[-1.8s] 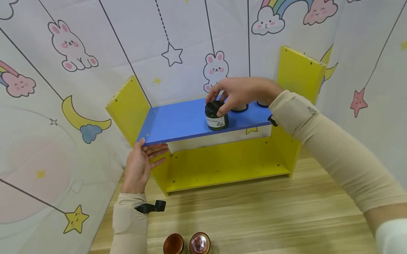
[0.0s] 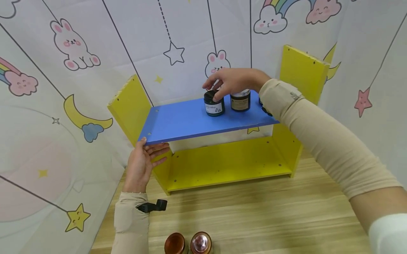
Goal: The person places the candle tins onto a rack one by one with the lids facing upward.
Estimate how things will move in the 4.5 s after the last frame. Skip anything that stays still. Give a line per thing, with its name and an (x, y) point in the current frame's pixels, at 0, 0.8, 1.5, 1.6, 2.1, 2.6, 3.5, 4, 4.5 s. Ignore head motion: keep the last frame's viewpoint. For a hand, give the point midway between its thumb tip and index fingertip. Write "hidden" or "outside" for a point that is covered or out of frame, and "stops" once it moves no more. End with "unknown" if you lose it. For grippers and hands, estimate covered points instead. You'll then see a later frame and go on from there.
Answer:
right hand: (205, 95) (212, 87) (225, 130) (224, 138) (221, 163) (224, 169) (226, 182) (222, 193) (219, 201)

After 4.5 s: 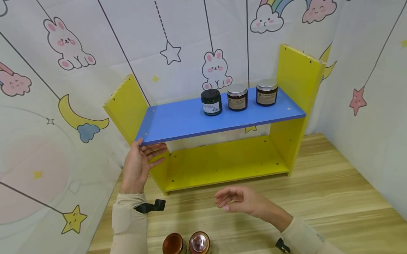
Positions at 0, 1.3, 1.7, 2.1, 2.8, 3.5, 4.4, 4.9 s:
right hand: (216, 201) (203, 220) (201, 223) (199, 228) (196, 235) (193, 239) (193, 240) (198, 239)

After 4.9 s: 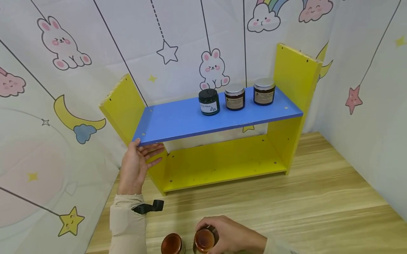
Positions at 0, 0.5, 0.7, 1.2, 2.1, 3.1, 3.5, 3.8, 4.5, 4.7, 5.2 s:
amber candle jar with black lid: (204, 241) (209, 240) (210, 239) (214, 239) (218, 238) (217, 238) (217, 238) (216, 236) (216, 233) stops
right hand: (197, 239) (204, 237) (207, 236) (214, 234) (218, 235) (212, 236) (211, 236) (210, 234) (210, 231) stops

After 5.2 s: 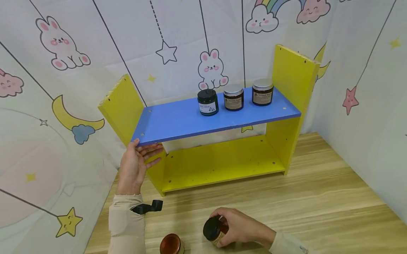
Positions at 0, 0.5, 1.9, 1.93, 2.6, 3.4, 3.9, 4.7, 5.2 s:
amber candle jar with black lid: (215, 231) (216, 231) (217, 235) (217, 235) (217, 236) (216, 236) (216, 229) (215, 218) (216, 210)
right hand: (210, 228) (209, 229) (211, 233) (211, 233) (211, 232) (210, 232) (210, 224) (210, 212) (210, 203)

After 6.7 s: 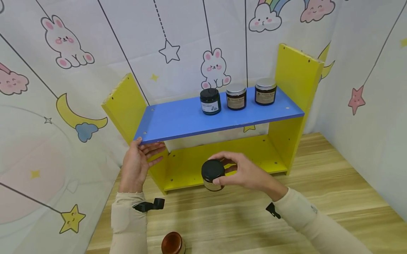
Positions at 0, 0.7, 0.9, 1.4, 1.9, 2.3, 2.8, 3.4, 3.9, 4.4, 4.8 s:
amber candle jar with black lid: (213, 175) (209, 159) (207, 153) (205, 142) (202, 130) (200, 125) (198, 121) (198, 119) (194, 118) (189, 117) (186, 114)
right hand: (208, 170) (205, 153) (203, 147) (200, 136) (197, 125) (195, 120) (191, 115) (190, 113) (186, 114) (179, 112) (176, 110)

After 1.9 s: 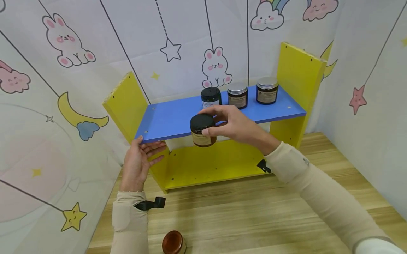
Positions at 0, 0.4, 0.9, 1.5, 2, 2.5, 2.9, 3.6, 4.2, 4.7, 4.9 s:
amber candle jar with black lid: (203, 130) (201, 125) (199, 120) (199, 118) (195, 117) (190, 116) (187, 114) (185, 109) (185, 106) stops
right hand: (198, 124) (196, 119) (193, 114) (191, 112) (187, 113) (181, 111) (177, 109) (175, 104) (175, 99) (176, 91) (178, 88)

